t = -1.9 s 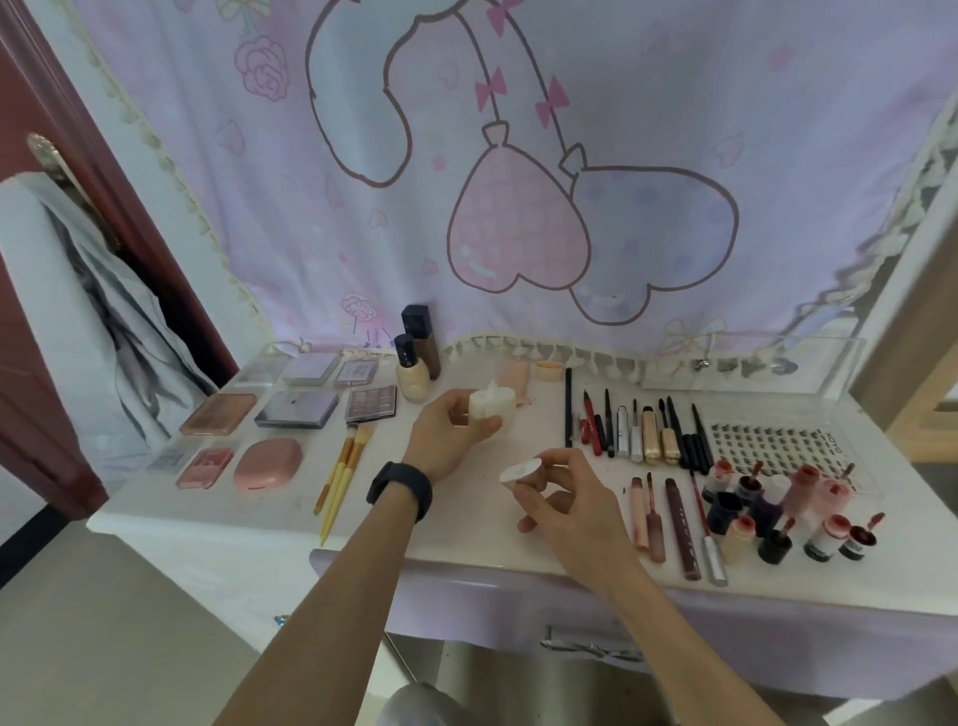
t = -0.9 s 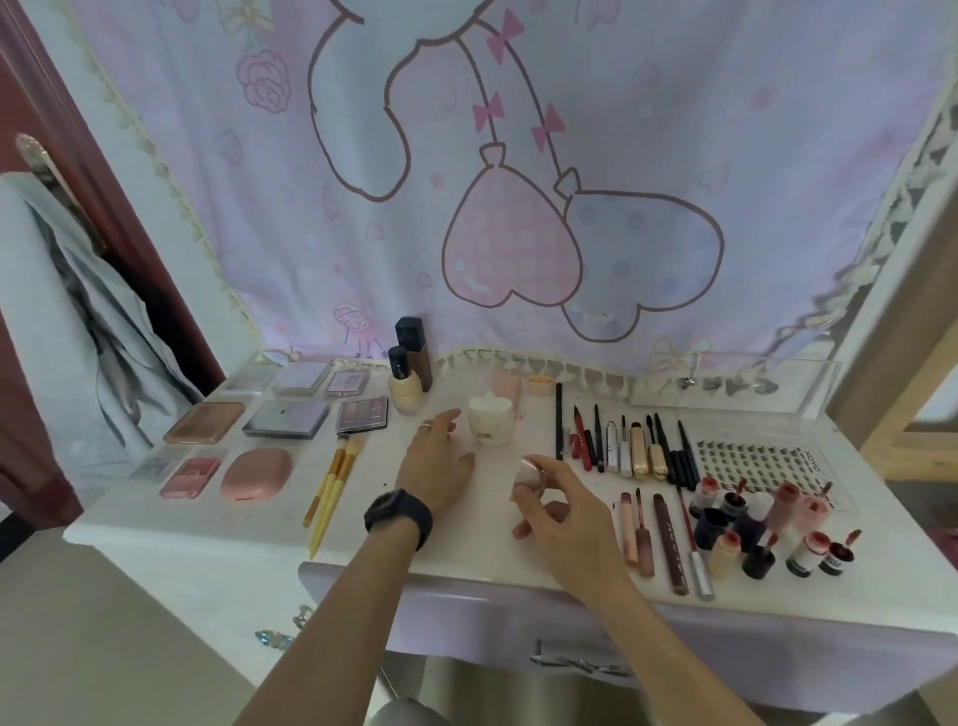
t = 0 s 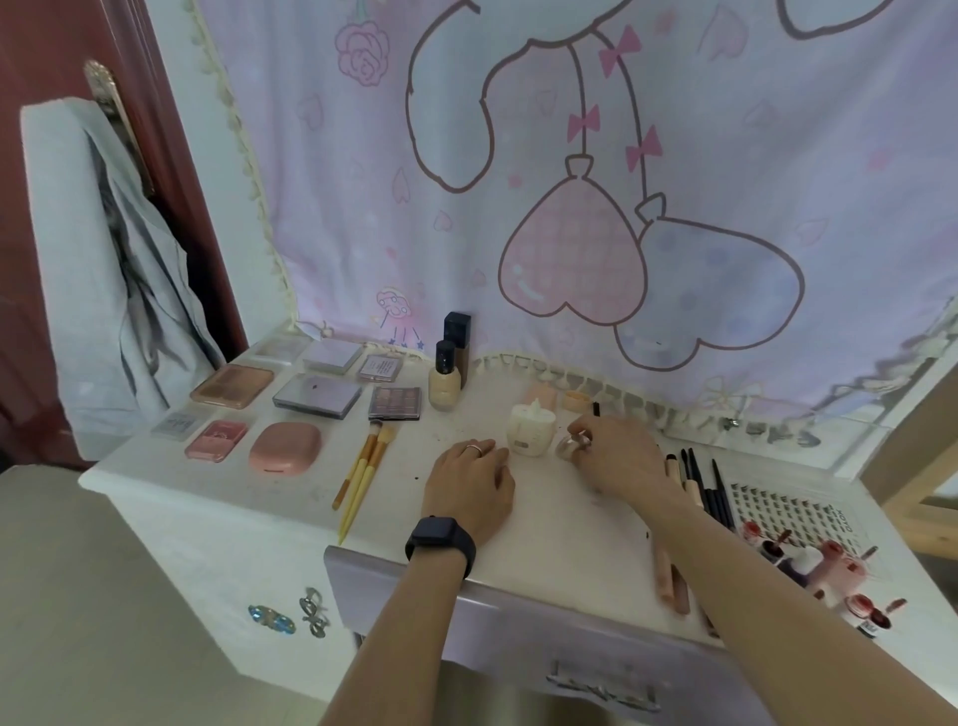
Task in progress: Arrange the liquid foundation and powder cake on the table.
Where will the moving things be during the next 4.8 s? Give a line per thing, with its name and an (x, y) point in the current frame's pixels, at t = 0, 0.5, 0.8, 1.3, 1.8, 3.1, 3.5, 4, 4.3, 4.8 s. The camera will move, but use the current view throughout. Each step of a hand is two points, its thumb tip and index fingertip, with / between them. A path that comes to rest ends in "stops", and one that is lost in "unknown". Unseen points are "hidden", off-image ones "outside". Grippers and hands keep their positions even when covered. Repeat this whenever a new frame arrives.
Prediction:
round beige foundation bottle: (445, 386) (445, 386) (445, 386) (445, 386) (444, 382) (490, 476) (513, 495) (517, 500) (518, 502) (503, 506)
round black cap with applicator wand: (445, 356) (445, 356) (445, 356) (445, 356) (446, 355) (522, 445) (552, 484) (551, 492) (552, 490) (529, 496)
left hand: (501, 463)/(504, 442) (502, 465)/(504, 444) (504, 464)/(505, 443) (499, 463)/(501, 442) (465, 380)/(448, 370) (520, 503)/(501, 458) (526, 527)/(514, 470) (529, 529)/(515, 468) (522, 535)/(510, 493) (507, 520)/(497, 500)
right hand: (579, 441)/(570, 427) (576, 444)/(567, 437) (579, 444)/(572, 417) (541, 539)/(543, 500) (541, 549)/(542, 506) (579, 495)/(560, 501) (570, 449)/(586, 524) (559, 467)/(595, 512) (552, 445)/(588, 512) (530, 468)/(557, 512)

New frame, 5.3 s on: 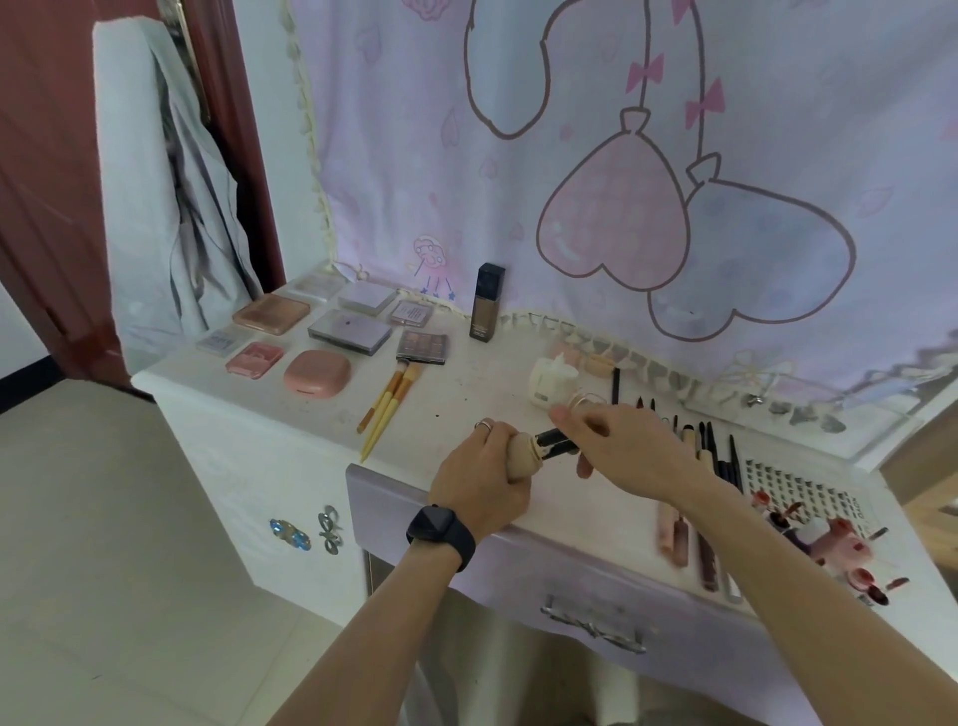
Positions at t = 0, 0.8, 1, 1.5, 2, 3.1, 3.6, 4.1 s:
round beige foundation bottle: (519, 455) (521, 456) (522, 455) (521, 454) (519, 452) (496, 410) (544, 400) (549, 409)
round black cap with applicator wand: (554, 443) (555, 441) (560, 442) (574, 433) (601, 424) (636, 427) (594, 425) (601, 428)
left hand: (523, 462)/(515, 442) (523, 466)/(514, 443) (523, 465)/(514, 445) (524, 464)/(512, 443) (522, 465)/(511, 444) (513, 437)/(501, 406) (572, 423)/(542, 390) (561, 432)/(537, 398)
right hand: (554, 407)/(572, 446) (556, 422)/(555, 420) (557, 421)/(567, 444) (580, 441)/(568, 420) (608, 424)/(585, 406) (627, 435)/(629, 428) (589, 431)/(598, 425) (593, 436)/(604, 441)

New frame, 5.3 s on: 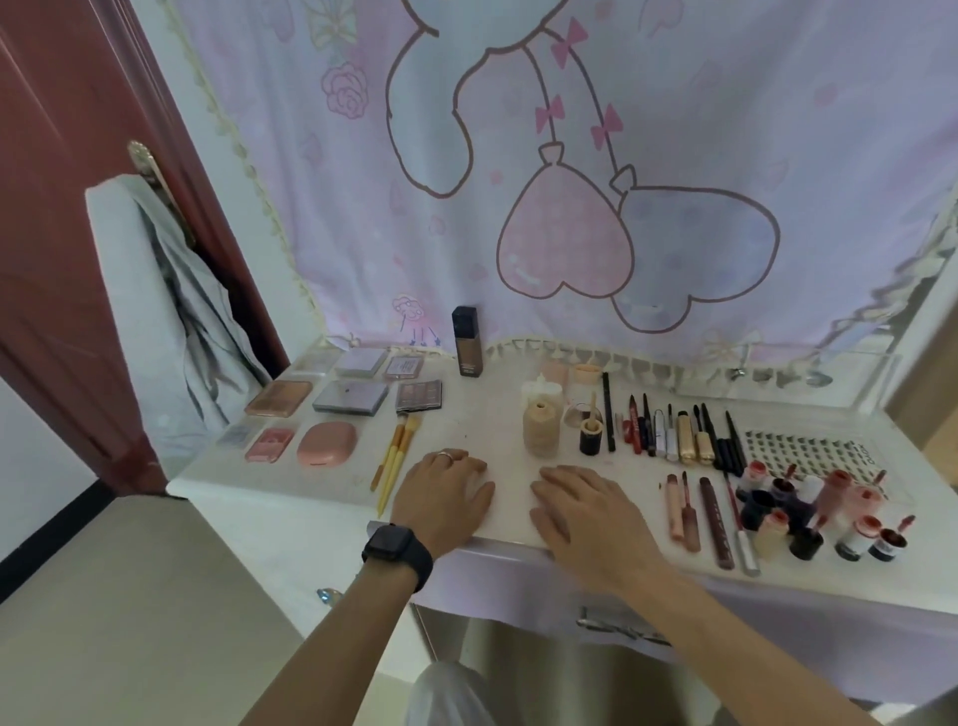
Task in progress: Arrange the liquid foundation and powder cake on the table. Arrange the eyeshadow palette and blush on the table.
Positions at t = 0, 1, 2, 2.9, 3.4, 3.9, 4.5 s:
square glass foundation bottle: (469, 356) (465, 347) (529, 480) (539, 488) (532, 483) (521, 472) (465, 468)
square black cap: (464, 322) (463, 324) (568, 464) (579, 486) (569, 475) (562, 461) (594, 439)
left hand: (487, 476)/(483, 454) (480, 349)/(462, 347) (538, 459)/(542, 471) (535, 438)/(522, 491) (531, 422)/(534, 487) (508, 412)/(521, 473) (458, 435)/(492, 455)
right hand: (535, 508)/(532, 480) (531, 514)/(530, 483) (579, 459)/(571, 482) (578, 453)/(592, 511) (560, 439)/(609, 503) (552, 417)/(598, 484) (592, 416)/(571, 453)

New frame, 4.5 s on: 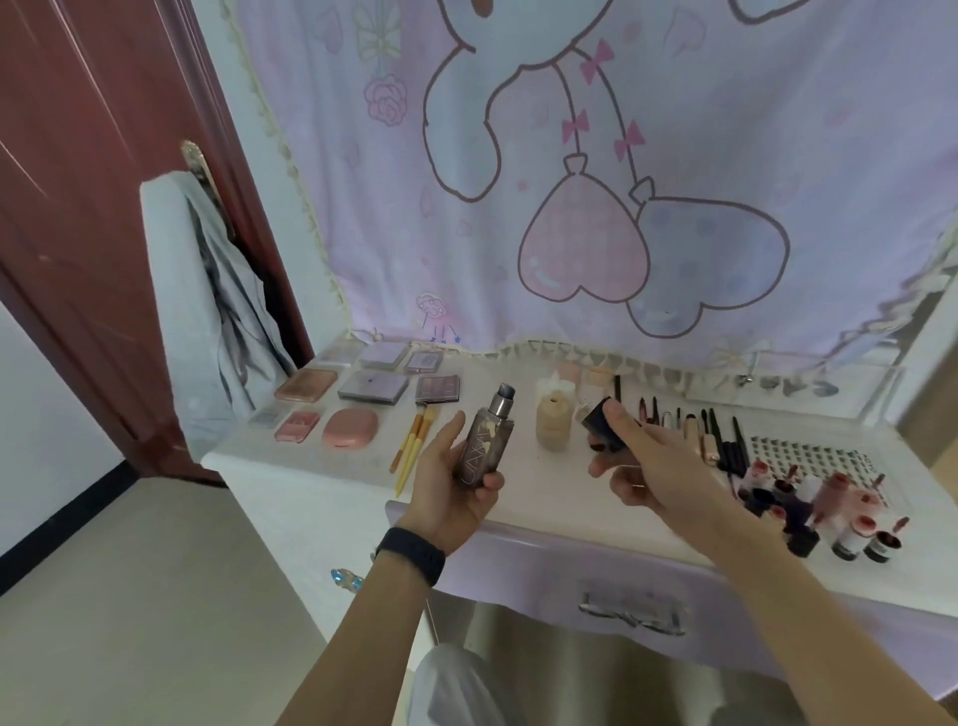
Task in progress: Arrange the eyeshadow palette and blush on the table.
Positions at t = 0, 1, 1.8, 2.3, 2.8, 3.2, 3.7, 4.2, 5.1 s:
square glass foundation bottle: (484, 445) (550, 447) stops
square black cap: (605, 424) (609, 455) (600, 460) stops
rounded pink powder compact: (350, 428) (350, 428) (350, 428) (350, 428) (350, 428) (350, 428) (353, 423) (346, 423) (604, 537)
left hand: (478, 415)/(508, 436) (574, 465)/(556, 454) (563, 469)/(532, 458) (561, 469)/(528, 454) (524, 500)/(507, 470) (402, 463)/(399, 442) (375, 431)/(340, 416) (365, 417)/(338, 414) (598, 551)/(584, 499)
right hand: (604, 402)/(583, 439) (603, 460)/(613, 446) (604, 469)/(615, 438) (602, 477)/(617, 431) (586, 525)/(591, 485) (488, 521)/(482, 490) (444, 483)/(445, 448) (444, 481)/(445, 446) (627, 529)/(607, 516)

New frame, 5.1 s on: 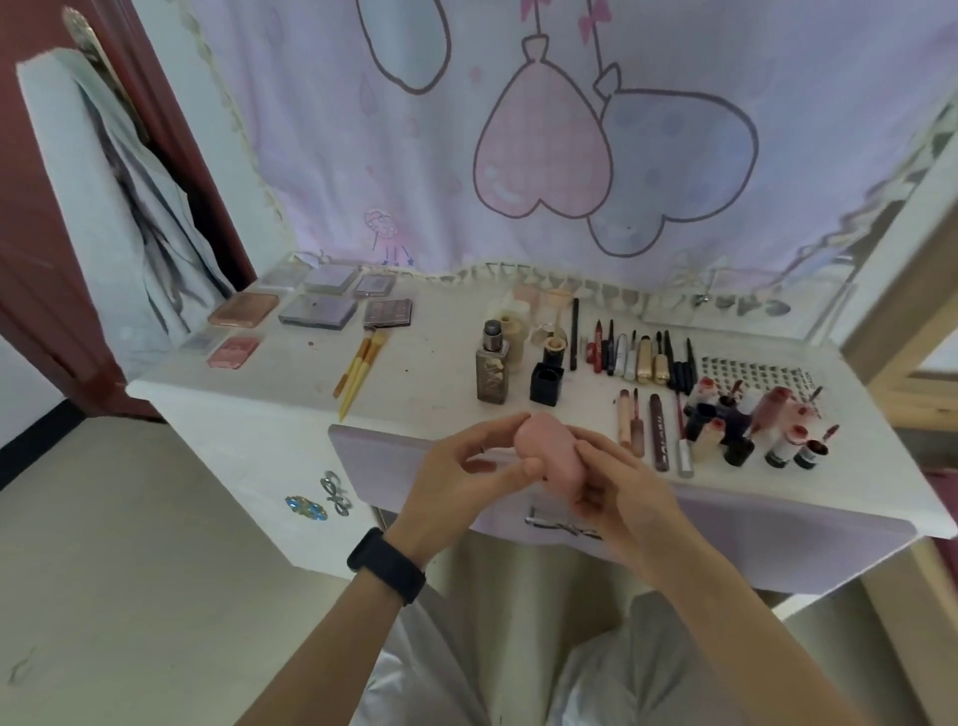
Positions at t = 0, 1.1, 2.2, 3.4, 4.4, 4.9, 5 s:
rounded pink powder compact: (549, 454) (555, 455) (534, 449) (524, 419) (522, 441) stops
left hand: (539, 465)/(530, 416) (572, 499)/(554, 405) (547, 487)/(531, 404) (532, 438)/(531, 379) (524, 436)/(552, 420) (520, 450)/(539, 441) (515, 448)/(535, 445)
right hand: (573, 446)/(553, 433) (557, 453)/(551, 429) (553, 443)/(525, 461) (525, 439)/(514, 382) (520, 456)/(508, 388) stops

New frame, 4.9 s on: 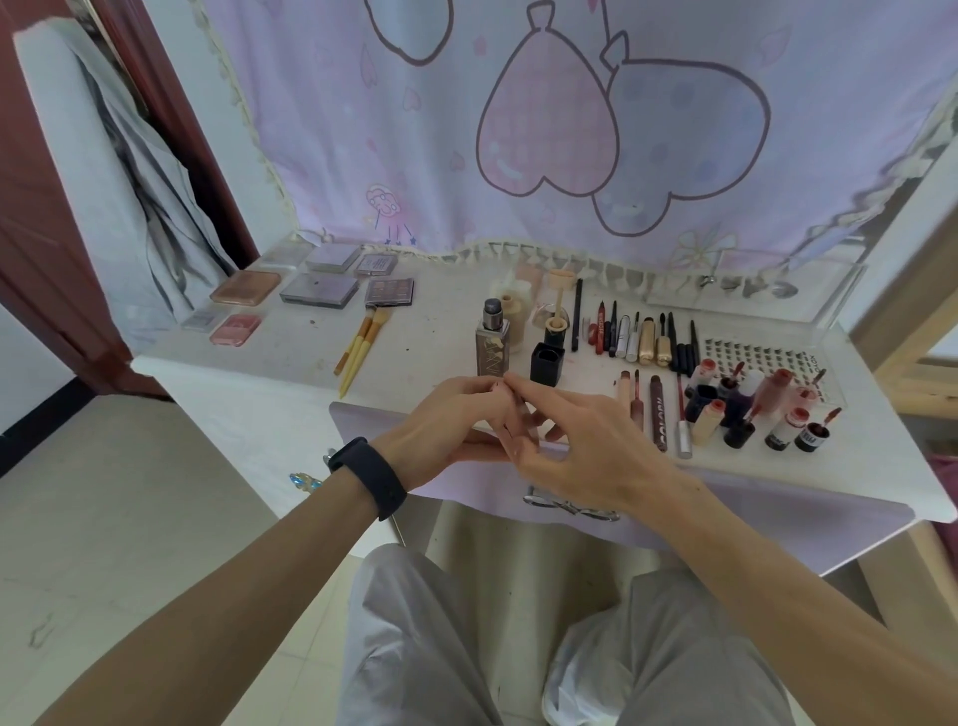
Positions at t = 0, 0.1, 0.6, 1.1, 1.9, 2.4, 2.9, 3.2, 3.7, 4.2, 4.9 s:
rounded pink powder compact: (515, 416) (515, 415) (515, 405) (509, 415) (495, 400) (506, 410) (464, 425) (447, 432) (383, 419) (287, 311) (297, 315)
left hand: (514, 427)/(534, 419) (509, 424)/(530, 423) (493, 399)/(535, 412) (492, 406)/(528, 405) (483, 385)/(512, 393) (480, 389)/(521, 416) (474, 454)/(458, 409) (462, 478)/(434, 407) (390, 463)/(382, 417) (311, 347)/(282, 336) (309, 344)/(288, 343)
right hand: (515, 436)/(505, 369) (511, 431)/(505, 367) (517, 428)/(506, 369) (528, 428)/(500, 382) (510, 412)/(506, 383) (546, 386)/(547, 388) (498, 407)/(497, 416) (482, 405)/(476, 411) (401, 402)/(404, 411) (390, 390)/(403, 357) (388, 395)/(405, 361)

